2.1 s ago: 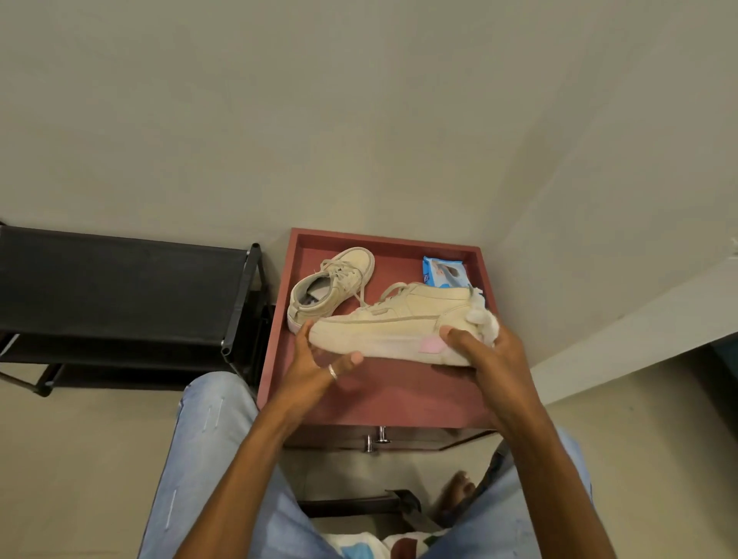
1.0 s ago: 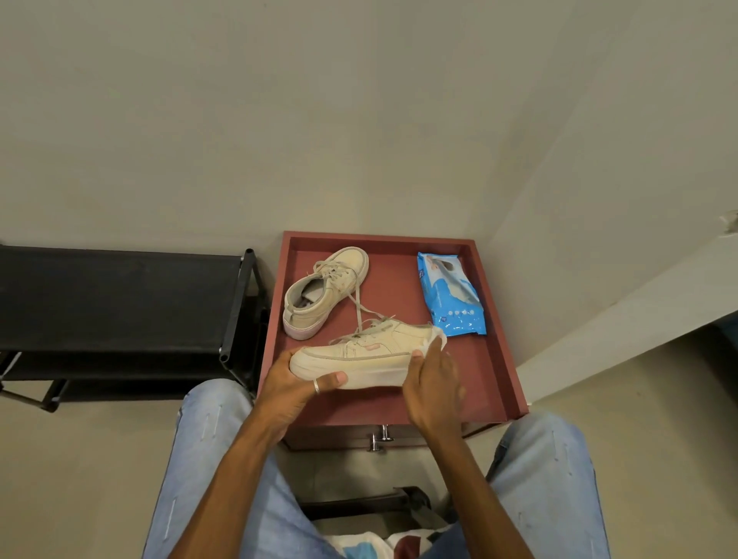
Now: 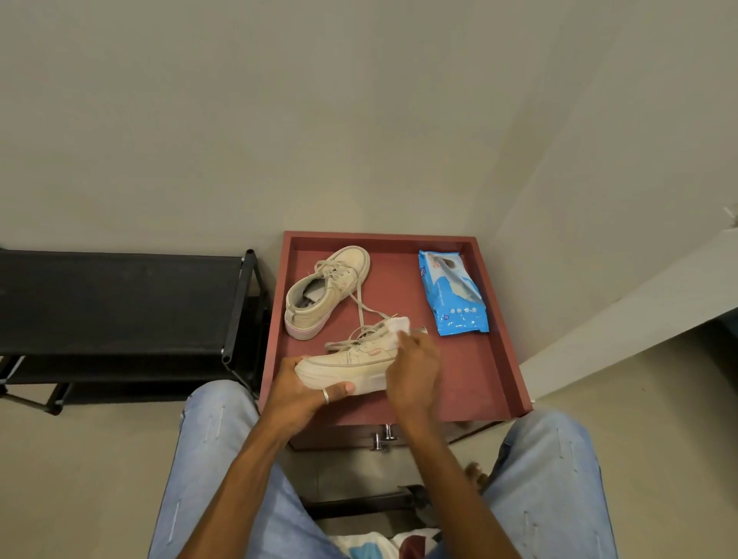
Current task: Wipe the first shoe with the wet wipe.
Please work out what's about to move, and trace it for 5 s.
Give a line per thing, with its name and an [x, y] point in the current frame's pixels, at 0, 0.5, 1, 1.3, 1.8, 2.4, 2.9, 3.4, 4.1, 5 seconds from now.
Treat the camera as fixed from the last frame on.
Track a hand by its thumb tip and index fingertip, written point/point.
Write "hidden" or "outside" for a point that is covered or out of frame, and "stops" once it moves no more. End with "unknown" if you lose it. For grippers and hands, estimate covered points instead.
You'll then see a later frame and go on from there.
cream lace-up sneaker: [367, 358] [370, 360] [365, 365] [371, 369] [374, 359] [373, 369] [370, 369] [371, 373] [395, 365] [400, 366]
white wet wipe: [398, 327] [403, 330] [363, 345] [393, 336] [357, 361] [411, 334] [410, 336] [408, 337] [345, 353] [338, 344]
left hand: [356, 395]/[324, 368] [354, 396]/[317, 364] [353, 403]/[315, 365] [356, 401]/[319, 361] [355, 405]/[321, 365] [354, 404]/[321, 363] [358, 403]/[321, 361] [356, 405]/[322, 360] [353, 407]/[333, 355] [351, 402]/[334, 353]
right hand: [405, 364]/[398, 339] [430, 369]/[414, 342] [380, 394]/[365, 362] [409, 373]/[395, 345] [375, 398]/[361, 372] [434, 371]/[419, 346] [423, 378]/[410, 349] [424, 373]/[413, 351] [374, 378]/[356, 358] [361, 363]/[344, 346]

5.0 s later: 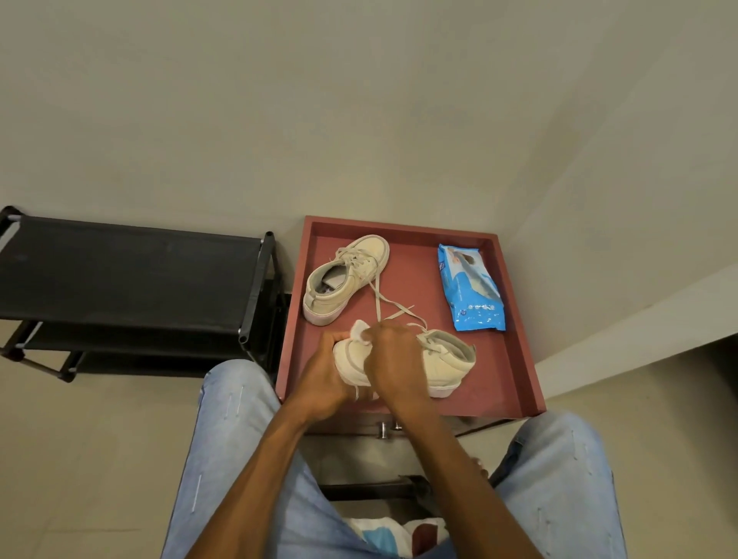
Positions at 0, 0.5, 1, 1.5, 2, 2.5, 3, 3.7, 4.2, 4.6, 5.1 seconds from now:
cream lace-up sneaker: [420, 358] [398, 345] [401, 343] [399, 344] [394, 346] [390, 349] [391, 348] [391, 348] [387, 346] [392, 351] [393, 349]
white wet wipe: [360, 332] [364, 359] [364, 346] [357, 359] [389, 356] [425, 358] [440, 356] [401, 359] [421, 346] [457, 332] [449, 330]
left hand: [369, 390]/[354, 341] [374, 382]/[347, 343] [365, 384]/[344, 344] [363, 378]/[340, 337] [373, 381]/[348, 340] [370, 375]/[344, 342] [369, 376]/[342, 344] [367, 375]/[339, 345] [366, 370]/[339, 343] [365, 376]/[340, 344] [368, 378]/[340, 347]
right hand: [383, 353]/[365, 335] [378, 386]/[364, 361] [380, 374]/[367, 349] [378, 378]/[364, 355] [405, 376]/[391, 349] [440, 378]/[426, 352] [451, 373]/[440, 350] [414, 373]/[401, 354] [430, 360]/[421, 340] [462, 350]/[456, 334] [454, 343]/[442, 336]

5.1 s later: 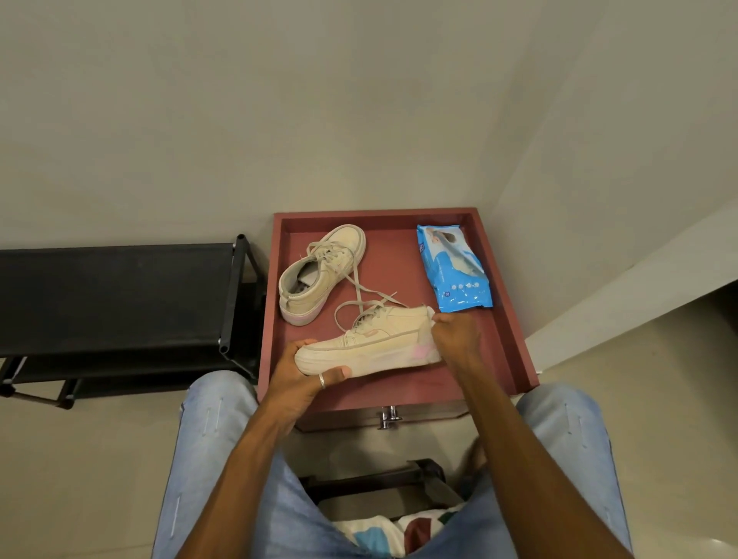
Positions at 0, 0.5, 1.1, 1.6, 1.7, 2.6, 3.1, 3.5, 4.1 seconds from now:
white wet wipe: [431, 315] [394, 337] [342, 341] [295, 343] [292, 345] [358, 340] [339, 359] [413, 340] [406, 342]
left hand: [349, 375]/[320, 347] [353, 364]/[318, 342] [316, 371]/[321, 365] [330, 367]/[323, 357] [337, 370]/[321, 359] [345, 378]/[334, 345] [335, 338]/[326, 333] [338, 346]/[328, 335] [347, 352]/[324, 338]
right hand: [437, 328]/[425, 321] [403, 362]/[392, 331] [327, 383]/[309, 376] [315, 369]/[285, 360] [315, 377]/[283, 372] [377, 376]/[354, 347] [356, 376]/[333, 355] [424, 369]/[410, 347] [420, 373]/[402, 347]

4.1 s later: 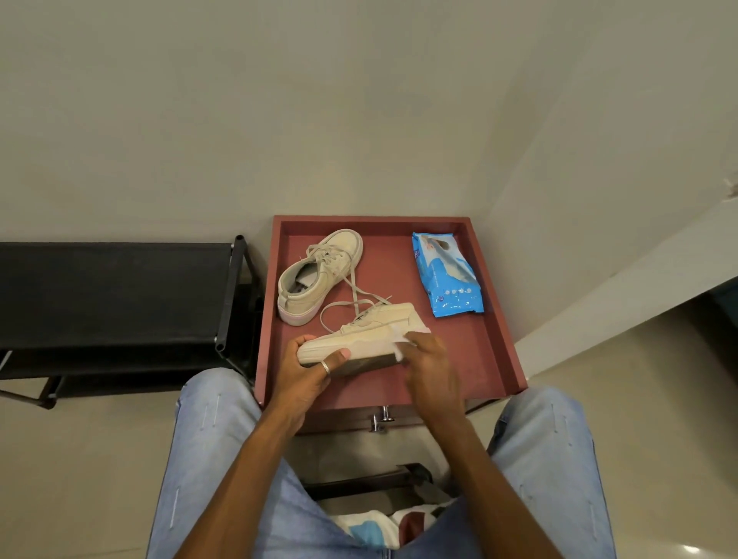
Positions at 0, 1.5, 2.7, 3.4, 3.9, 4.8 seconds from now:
cream lace-up sneaker: [367, 338] [361, 336] [364, 338] [319, 311] [328, 300] [325, 260]
white wet wipe: [402, 343] [398, 339] [430, 329] [357, 332] [398, 324] [363, 290]
left hand: [345, 351]/[322, 337] [343, 352]/[321, 338] [340, 358]/[316, 337] [335, 316]/[360, 304] [309, 288]/[357, 283] [303, 247]/[351, 247]
right hand: [415, 373]/[398, 348] [411, 356]/[408, 342] [437, 335]/[428, 324] [357, 343]/[361, 330] [405, 350]/[399, 327] [371, 310]/[368, 288]

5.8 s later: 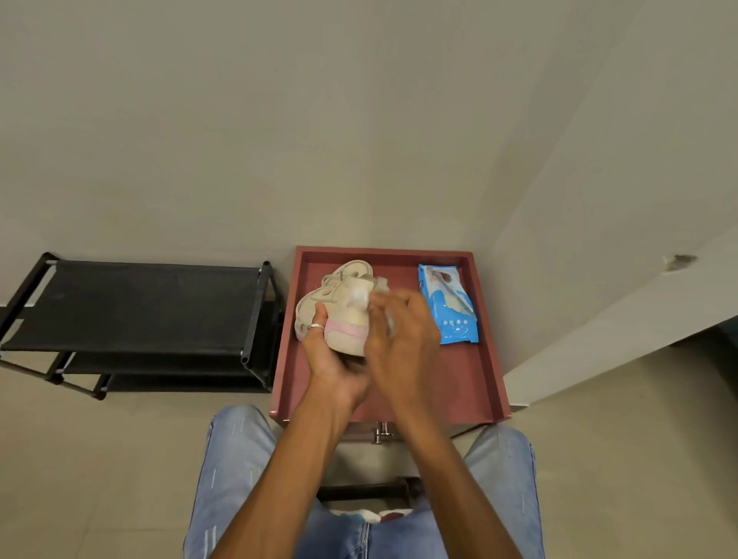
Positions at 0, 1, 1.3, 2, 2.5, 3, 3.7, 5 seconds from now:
cream lace-up sneaker: [343, 316] [347, 312] [342, 306] [341, 296] [338, 311] [339, 326] [362, 361] [361, 376]
white wet wipe: [363, 297] [381, 266] [378, 301] [344, 322] [370, 291] [354, 323] [340, 241] [324, 289]
left hand: [327, 302]/[365, 299] [330, 291]/[367, 296] [326, 283]/[365, 285] [337, 300]/[375, 303] [345, 312]/[356, 289] [292, 282]/[358, 282] [325, 294]/[377, 304] [331, 301]/[375, 312]
right hand: [379, 307]/[371, 298] [391, 277]/[387, 264] [379, 311]/[375, 301] [356, 340]/[356, 323] [383, 302]/[378, 287] [369, 343]/[367, 325] [373, 256]/[351, 231] [357, 297]/[328, 279]

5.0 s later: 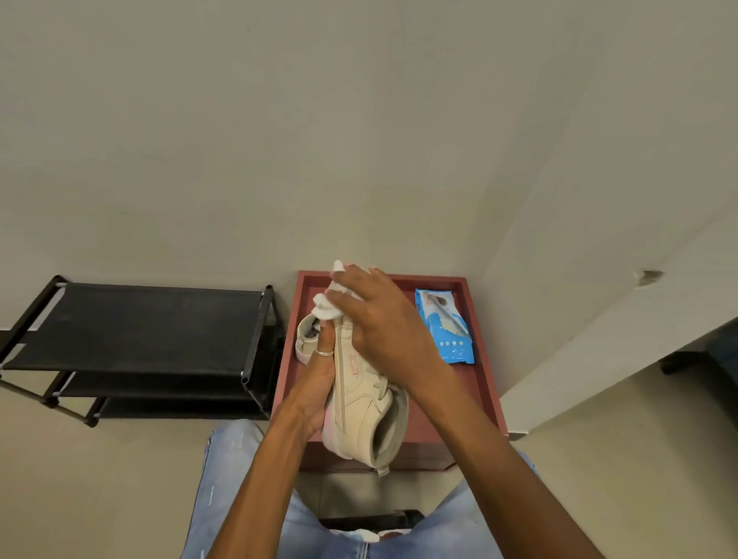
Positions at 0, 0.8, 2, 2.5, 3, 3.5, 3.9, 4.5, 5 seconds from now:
cream lace-up sneaker: [361, 385] [364, 389] [351, 338] [327, 336] [322, 343] [346, 346] [360, 358] [331, 344] [309, 338]
white wet wipe: [329, 300] [336, 284] [331, 350] [362, 390] [381, 386] [384, 314] [371, 259] [374, 329] [382, 369]
left hand: [334, 312]/[374, 326] [355, 327]/[380, 342] [306, 318]/[362, 336] [261, 311]/[325, 304] [264, 319]/[327, 304] [304, 300]/[364, 306] [324, 298]/[384, 321] [286, 303]/[353, 309] [251, 324]/[306, 302]
right hand: [359, 307]/[332, 292] [345, 324]/[332, 304] [336, 385]/[328, 363] [370, 416]/[352, 404] [384, 391]/[374, 375] [381, 312]/[374, 304] [385, 252]/[375, 245] [375, 352]/[362, 350] [373, 383]/[370, 370]

